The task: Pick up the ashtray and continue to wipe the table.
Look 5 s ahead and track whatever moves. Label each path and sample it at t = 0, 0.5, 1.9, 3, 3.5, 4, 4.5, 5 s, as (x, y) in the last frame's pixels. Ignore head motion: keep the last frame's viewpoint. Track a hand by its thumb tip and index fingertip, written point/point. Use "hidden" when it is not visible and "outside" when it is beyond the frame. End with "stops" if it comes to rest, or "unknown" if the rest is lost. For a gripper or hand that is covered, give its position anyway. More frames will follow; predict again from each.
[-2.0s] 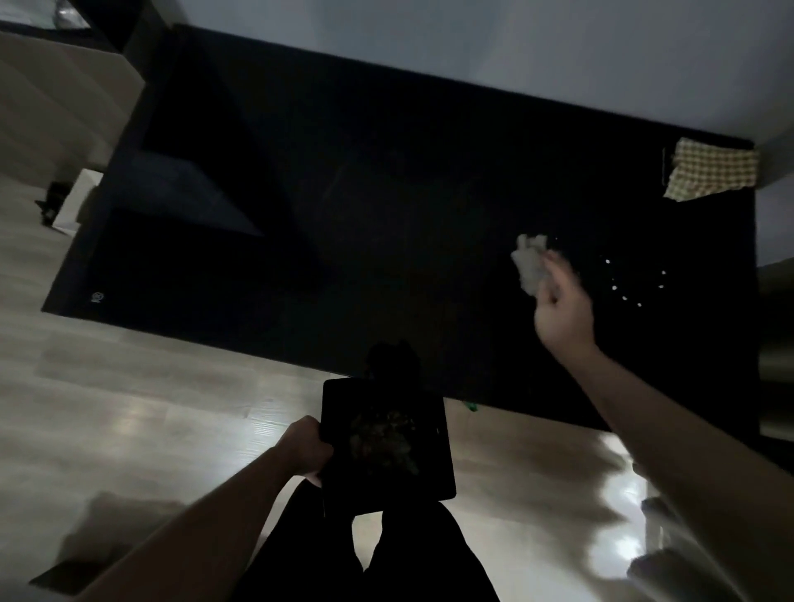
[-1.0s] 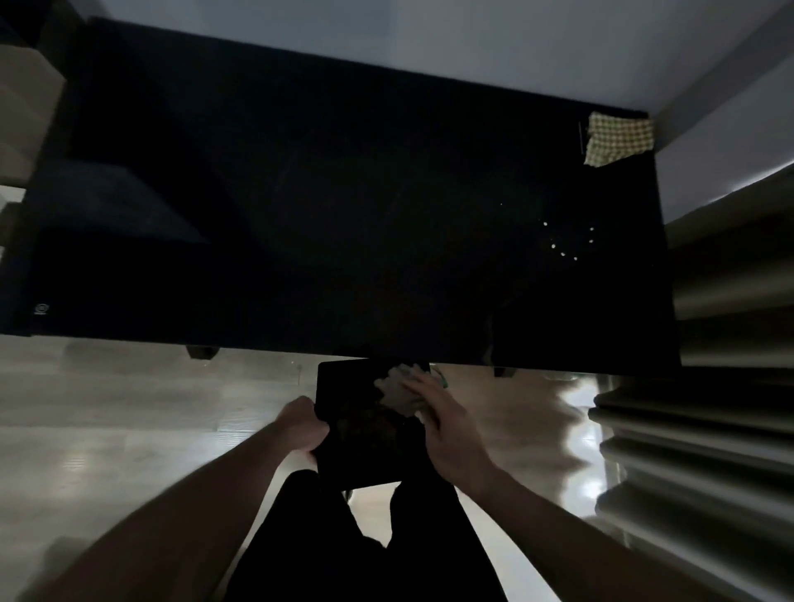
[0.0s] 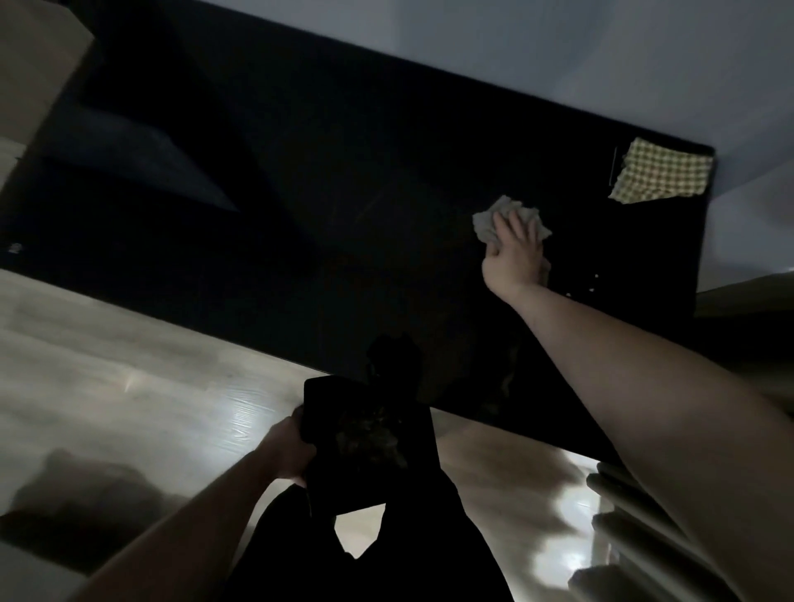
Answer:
black square ashtray: (370, 444) (374, 457) (397, 466) (414, 464) (417, 471) stops
gray rag: (509, 225) (405, 385) (424, 422) (476, 397) (576, 372) (589, 390) (457, 437) (648, 268)
left hand: (307, 450)/(304, 441) (324, 454)/(316, 451) (355, 459)/(350, 451) (363, 461)/(355, 463) (359, 462)/(351, 458) (360, 460)/(356, 447) (360, 460)/(359, 467) (353, 458)/(353, 463)
right hand: (494, 245)/(497, 213) (420, 424)/(390, 408) (434, 454)/(412, 420) (479, 430)/(463, 397) (597, 403)/(592, 364) (575, 422)/(584, 386) (481, 465)/(469, 425) (658, 284)/(665, 255)

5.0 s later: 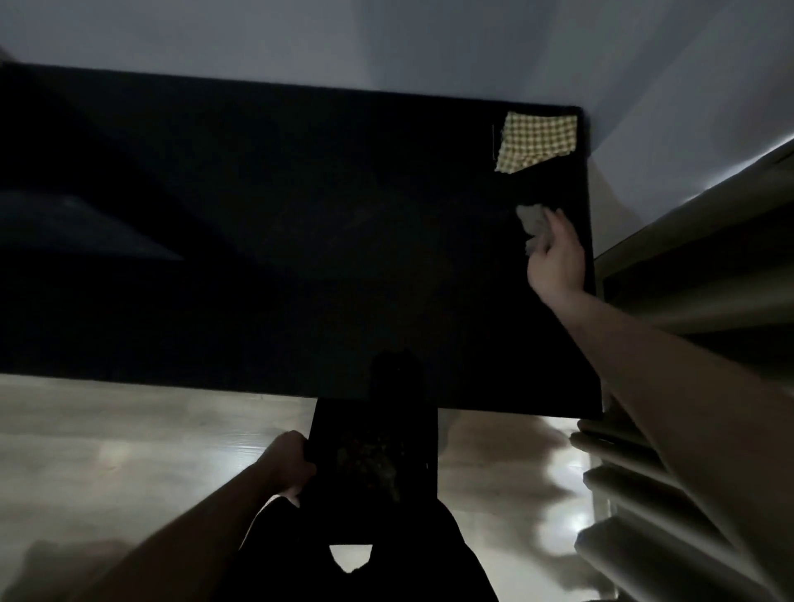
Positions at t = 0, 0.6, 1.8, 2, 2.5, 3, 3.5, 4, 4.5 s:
black square ashtray: (371, 469) (366, 463) (154, 562) (59, 572) outside outside outside outside (18, 293)
gray rag: (535, 227) (460, 178) (194, 487) (131, 493) (5, 434) outside outside outside outside
left hand: (302, 470)/(304, 474) (302, 468)/(296, 466) (75, 586)/outside outside outside outside outside outside outside
right hand: (545, 239)/(547, 212) (444, 199)/(452, 167) (200, 490)/(195, 456) (145, 501)/(144, 461) (16, 444)/(16, 412) outside outside outside outside

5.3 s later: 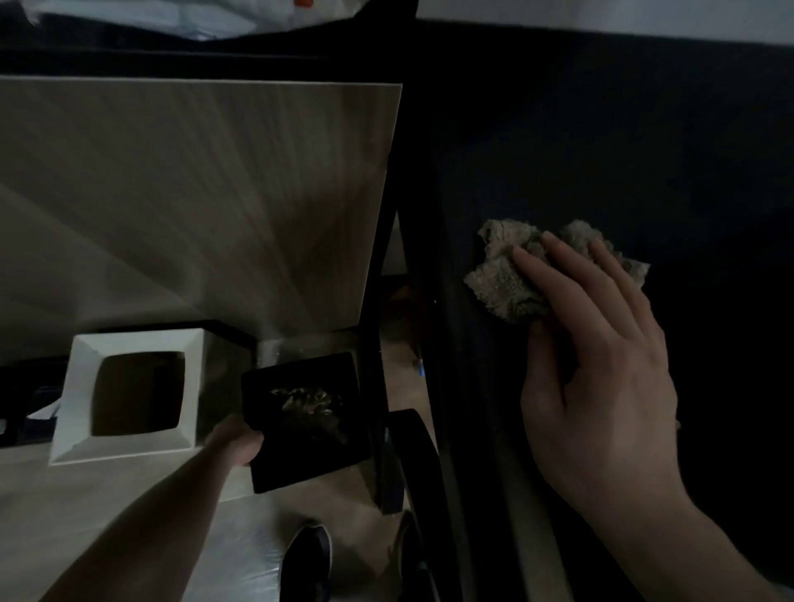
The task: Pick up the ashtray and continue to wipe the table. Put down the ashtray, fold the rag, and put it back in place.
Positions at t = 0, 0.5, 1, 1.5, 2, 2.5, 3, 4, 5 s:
black square ashtray: (305, 420) (287, 428) (287, 428) (287, 428) (287, 428) hidden hidden hidden hidden
gray rag: (543, 267) (563, 300) outside outside hidden hidden outside outside outside
left hand: (260, 431)/(255, 440) (260, 437)/(262, 410) (695, 599)/(612, 491) outside unknown
right hand: (539, 323)/(524, 250) (548, 380)/(544, 286) outside outside unknown

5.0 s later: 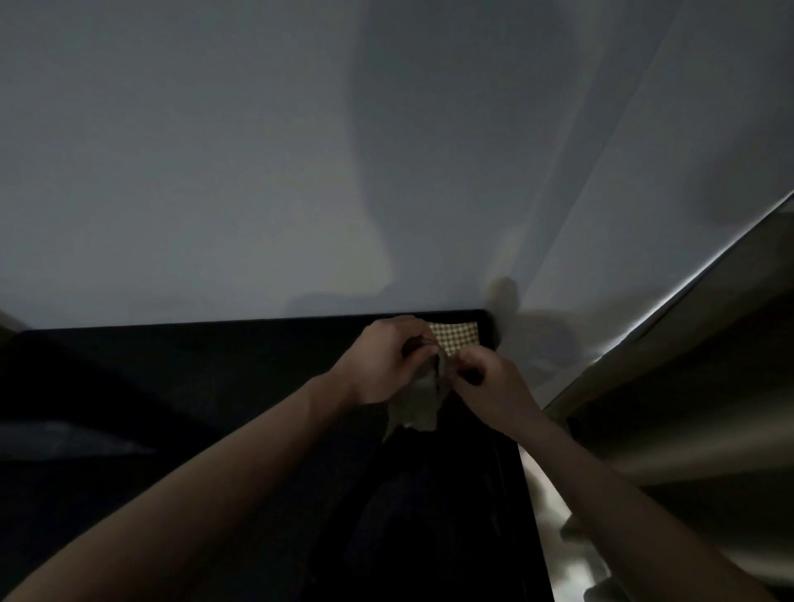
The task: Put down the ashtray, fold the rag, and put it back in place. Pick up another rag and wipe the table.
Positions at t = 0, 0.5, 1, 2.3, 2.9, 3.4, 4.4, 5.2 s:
gray rag: (421, 395) (435, 394) (446, 363) (448, 429) (458, 408) (454, 377) stops
yellow checkered rag: (454, 338) (454, 338) (454, 338) (454, 338) (449, 339) (409, 346) (397, 536) (279, 577)
left hand: (434, 346)/(433, 347) (425, 392)/(417, 376) (430, 352)/(426, 355) (437, 434)/(418, 410) (452, 378)/(447, 353) (404, 351)/(406, 338) outside/(128, 549) outside/(68, 584)
right hand: (446, 371)/(454, 373) (440, 374)/(446, 376) (460, 348)/(456, 337) (468, 425)/(473, 419) (454, 434)/(462, 401) (434, 392)/(456, 360) (393, 596)/(400, 584) outside/(271, 569)

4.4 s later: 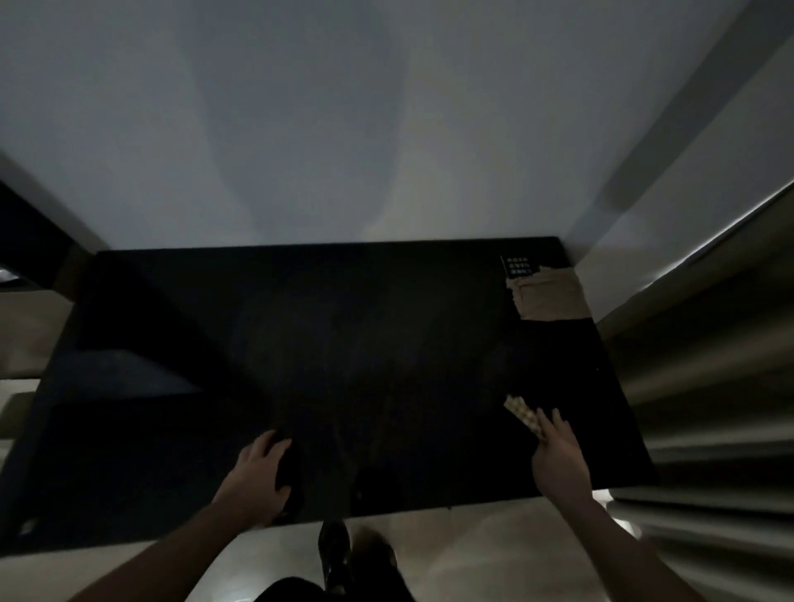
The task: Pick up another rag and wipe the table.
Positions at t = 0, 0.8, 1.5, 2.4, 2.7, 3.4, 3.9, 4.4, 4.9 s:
yellow checkered rag: (526, 417) (398, 464) (53, 503) (106, 283) (69, 299) outside (160, 267) (59, 395) (84, 379)
left hand: (292, 483)/(287, 436) (229, 515)/(240, 465) (27, 451)/(17, 438) (29, 423)/(31, 416) (29, 421)/(31, 416) (23, 419)/(25, 413) (30, 422)/(31, 415) (22, 420)/(28, 416) (24, 419)/(27, 412)
right hand: (546, 455)/(538, 451) (389, 480)/(409, 452) (110, 521)/(132, 475) (125, 295)/(137, 272) (103, 316)/(105, 296) (103, 453)/(80, 437) (182, 279)/(192, 255) (132, 427)/(130, 392) (173, 399)/(156, 373)

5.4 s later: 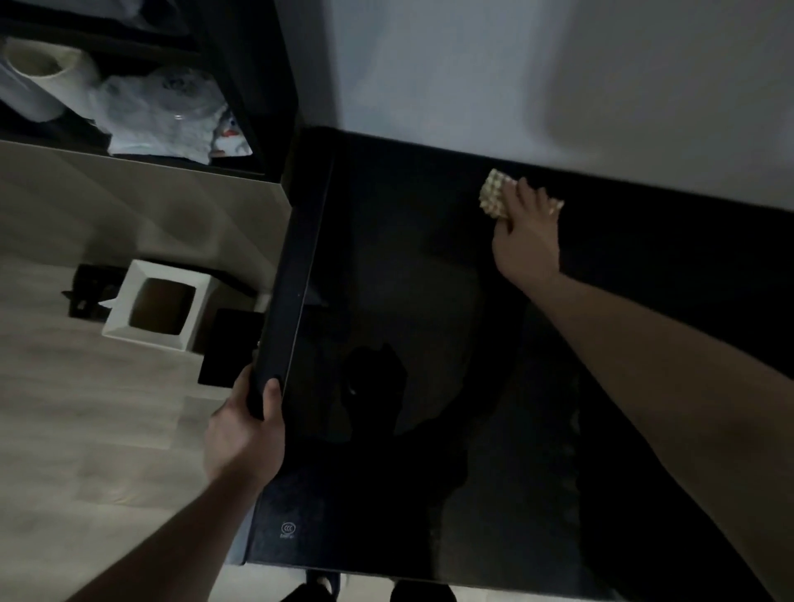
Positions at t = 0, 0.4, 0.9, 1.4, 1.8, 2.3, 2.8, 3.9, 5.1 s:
yellow checkered rag: (514, 199) (462, 396) (495, 416) (566, 197) (510, 317) (509, 483) (609, 223) (620, 272) (675, 396)
left hand: (269, 380)/(255, 362) (272, 382)/(261, 367) (270, 384)/(262, 372) (273, 380)/(258, 369) (276, 382)/(261, 376) (277, 387)/(262, 381) (274, 384)/(259, 384) (282, 385)/(267, 386) (285, 389)/(262, 396)
right hand: (505, 230)/(509, 196) (462, 427)/(456, 377) (528, 448)/(500, 395) (571, 222)/(564, 183) (506, 351)/(497, 315) (543, 498)/(501, 463) (612, 244)/(604, 210) (642, 298)/(622, 269) (712, 424)/(671, 384)

